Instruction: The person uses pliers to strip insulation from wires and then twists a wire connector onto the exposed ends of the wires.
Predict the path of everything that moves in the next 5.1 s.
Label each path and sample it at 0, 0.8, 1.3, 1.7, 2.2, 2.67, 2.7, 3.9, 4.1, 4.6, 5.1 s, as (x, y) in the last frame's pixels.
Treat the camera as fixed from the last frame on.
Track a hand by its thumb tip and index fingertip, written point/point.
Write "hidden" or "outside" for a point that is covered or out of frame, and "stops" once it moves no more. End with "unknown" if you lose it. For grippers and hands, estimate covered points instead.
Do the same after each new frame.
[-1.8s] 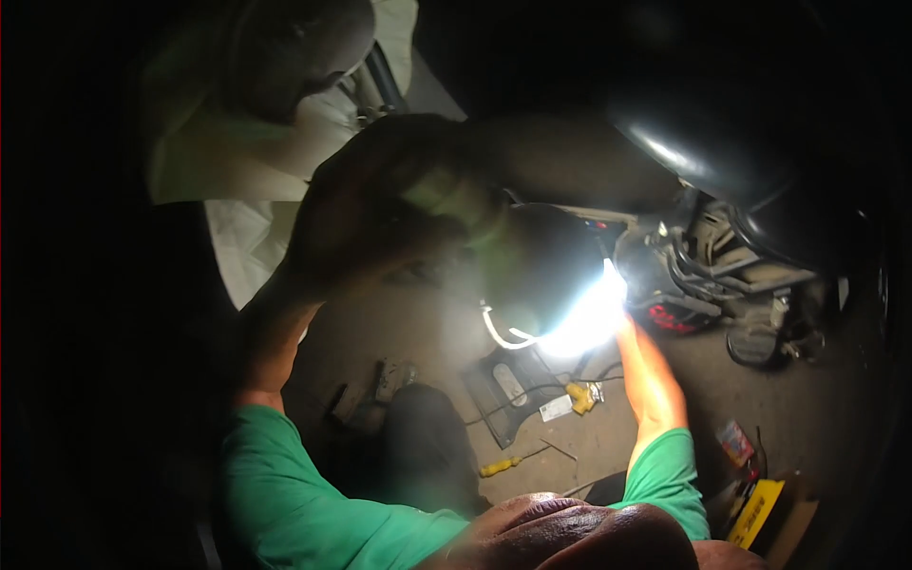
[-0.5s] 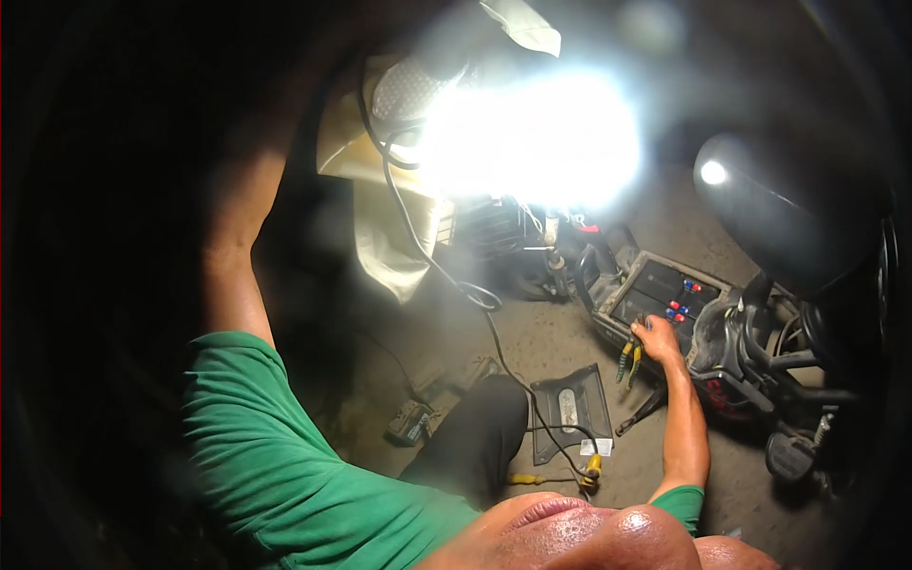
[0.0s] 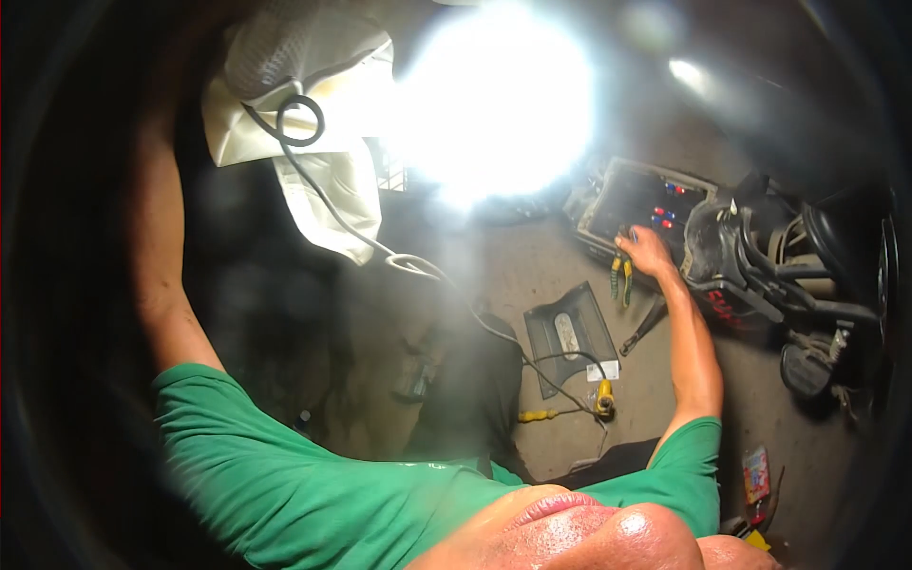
yellow and green handled pliers: (621, 271) (630, 269) (627, 249) (591, 251) (593, 260) (593, 254) (593, 254) (610, 241) stops

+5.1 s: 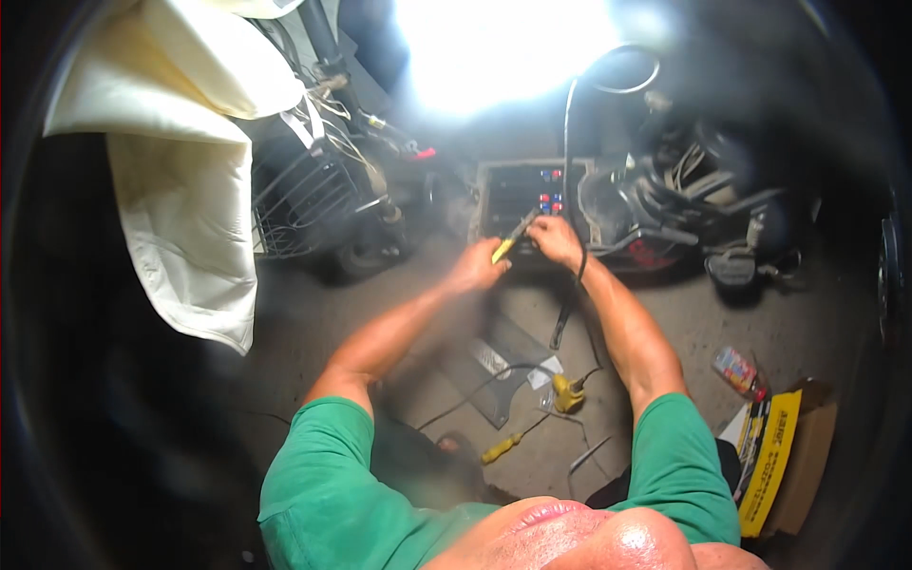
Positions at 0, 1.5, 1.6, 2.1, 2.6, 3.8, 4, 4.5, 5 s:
yellow and green handled pliers: (510, 239) (516, 241) (513, 247) (515, 239) (512, 241) (495, 323) (509, 335) (508, 291) (501, 226)
left hand: (509, 264)/(500, 247) (518, 270)/(518, 265) (519, 268)/(523, 265) (514, 263)/(509, 253) (511, 262)/(504, 255) (472, 336)/(481, 329) (482, 352)/(494, 348) (493, 315)/(508, 316) (511, 251)/(513, 239)
right hand: (529, 228)/(532, 236) (539, 227)/(535, 234) (542, 225)/(537, 233) (541, 225)/(537, 233) (531, 223)/(540, 236) (585, 225)/(585, 219) (571, 234)/(581, 233) (572, 201)/(564, 201) (551, 209)/(548, 200)

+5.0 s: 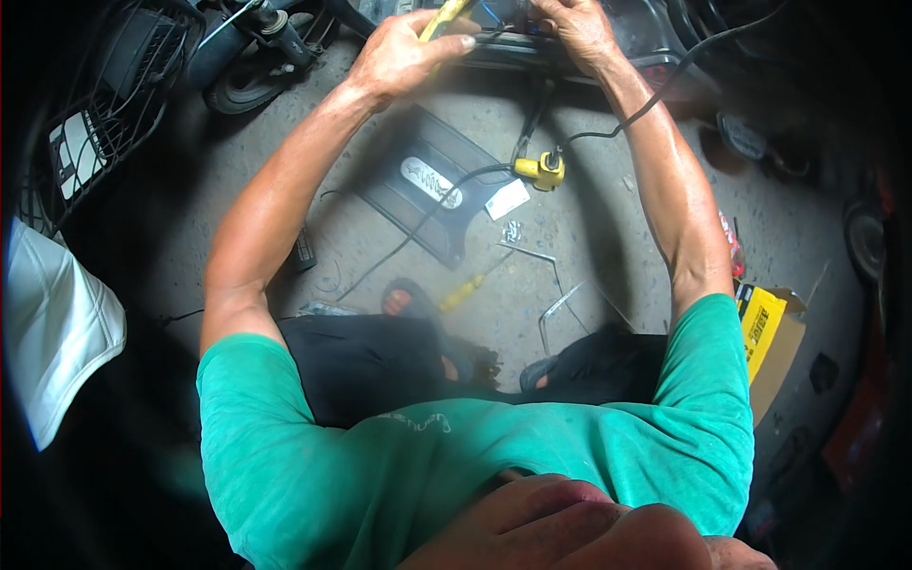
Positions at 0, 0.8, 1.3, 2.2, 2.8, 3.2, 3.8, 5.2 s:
yellow and green handled pliers: (449, 13) (458, 19) (447, 32) (459, 24) (460, 34) (456, 35) (440, 23) (443, 37)
black battery wire: (527, 14) (492, 10) outside (501, 2) (494, 5) (487, 9) (501, 5) (476, 17)
left hand: (468, 49)/(467, 32) (484, 11)/outside (459, 43)/(468, 36) (456, 50)/(441, 31) (460, 62)/(446, 51) (452, 63)/(439, 54) (441, 54)/(426, 50) (435, 66)/(422, 56)
right hand: outside (501, 20)/(499, 22) outside/(510, 6) (500, 2)/(497, 13) (492, 14)/(492, 23) (487, 18)/(498, 31) (499, 16)/(495, 18) (476, 20)/(480, 19)

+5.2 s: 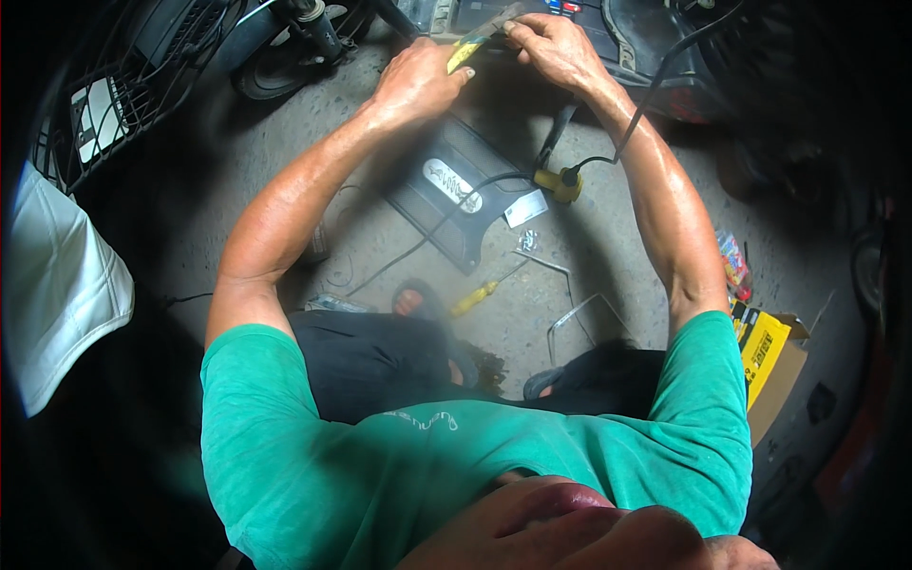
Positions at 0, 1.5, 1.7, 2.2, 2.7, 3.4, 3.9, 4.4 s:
yellow and green handled pliers: (476, 41) (436, 147) (449, 143) (423, 235) (443, 276) (350, 205) (386, 185) (387, 174)
short black jumper wire: hidden hidden hidden hidden hidden (446, 223) (413, 202) (429, 161)
left hand: (466, 69)/(453, 59) (415, 165)/(421, 147) (423, 161)/(427, 143) (406, 251)/(411, 238) (439, 300)/(441, 294) (353, 224)/(345, 218) (398, 201)/(392, 187) (397, 215)/(407, 187)
right hand: (509, 27)/(512, 27) (640, 117)/(645, 120) (635, 214)/(639, 207) (549, 234)/(547, 234) (537, 218)/(534, 202) (452, 235)/(452, 215) (428, 211)/(421, 199) (439, 171)/(429, 170)

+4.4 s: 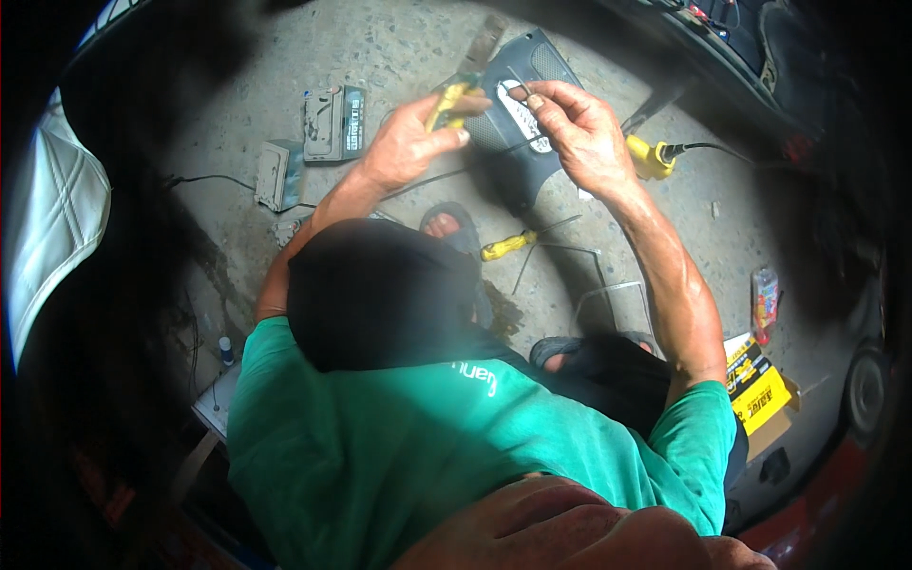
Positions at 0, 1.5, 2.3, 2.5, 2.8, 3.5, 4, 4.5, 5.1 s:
yellow and green handled pliers: (462, 85) (484, 108) (492, 116) (493, 118) (489, 112) (498, 109) (499, 124) (496, 118) (491, 123)
short black jumper wire: (522, 85) (526, 92) (531, 94) (533, 97) (531, 89) (538, 89) (539, 92) (527, 87) (526, 92)
left hand: (462, 136)/(481, 106) (471, 136)/(472, 115) (485, 158)/(485, 139) (492, 165)/(503, 150) (487, 154)/(496, 140) (489, 147)/(490, 123) (496, 169)/(501, 160) (493, 170)/(510, 162) (490, 167)/(491, 165)
right hand: (533, 102)/(517, 95) (530, 99)/(521, 99) (533, 101)/(523, 103) (536, 103)/(523, 108) (537, 97)/(525, 108) (537, 96)/(545, 97) (539, 100)/(534, 107) (535, 95)/(530, 103) (528, 98)/(526, 111)

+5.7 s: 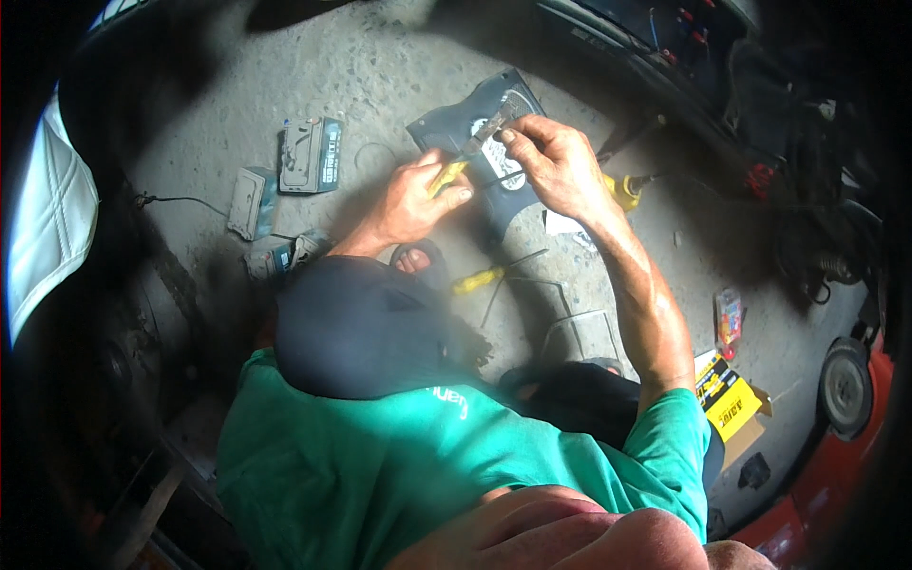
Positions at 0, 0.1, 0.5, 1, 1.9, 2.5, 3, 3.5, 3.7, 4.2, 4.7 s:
yellow and green handled pliers: (465, 158) (462, 160) (465, 161) (466, 159) (464, 174) (468, 170) (444, 218) (464, 273) (458, 281) (454, 250) (450, 221)
short black jumper wire: (503, 131) (500, 132) (506, 135) (508, 134) (501, 147) (499, 149) (497, 191) (482, 275) (493, 292) (639, 148) (553, 156)
left hand: (459, 193)/(459, 188) (461, 191)/(459, 184) (463, 190)/(462, 181) (464, 186)/(461, 169) (458, 218)/(486, 205) (457, 198)/(456, 170) (460, 186)/(460, 174) (459, 307)/(480, 285) (457, 321)/(475, 304) (493, 200)/(515, 182) (491, 181)/(499, 185)
right hand: (505, 139)/(507, 143) (504, 141)/(507, 140) (510, 141)/(515, 141) (506, 142)/(511, 152) (507, 148)/(495, 166) (506, 155)/(511, 153) (517, 205)/(532, 207) (509, 237)/(524, 279) (537, 252)/(549, 309) (663, 123)/(645, 164) (614, 125)/(583, 131)

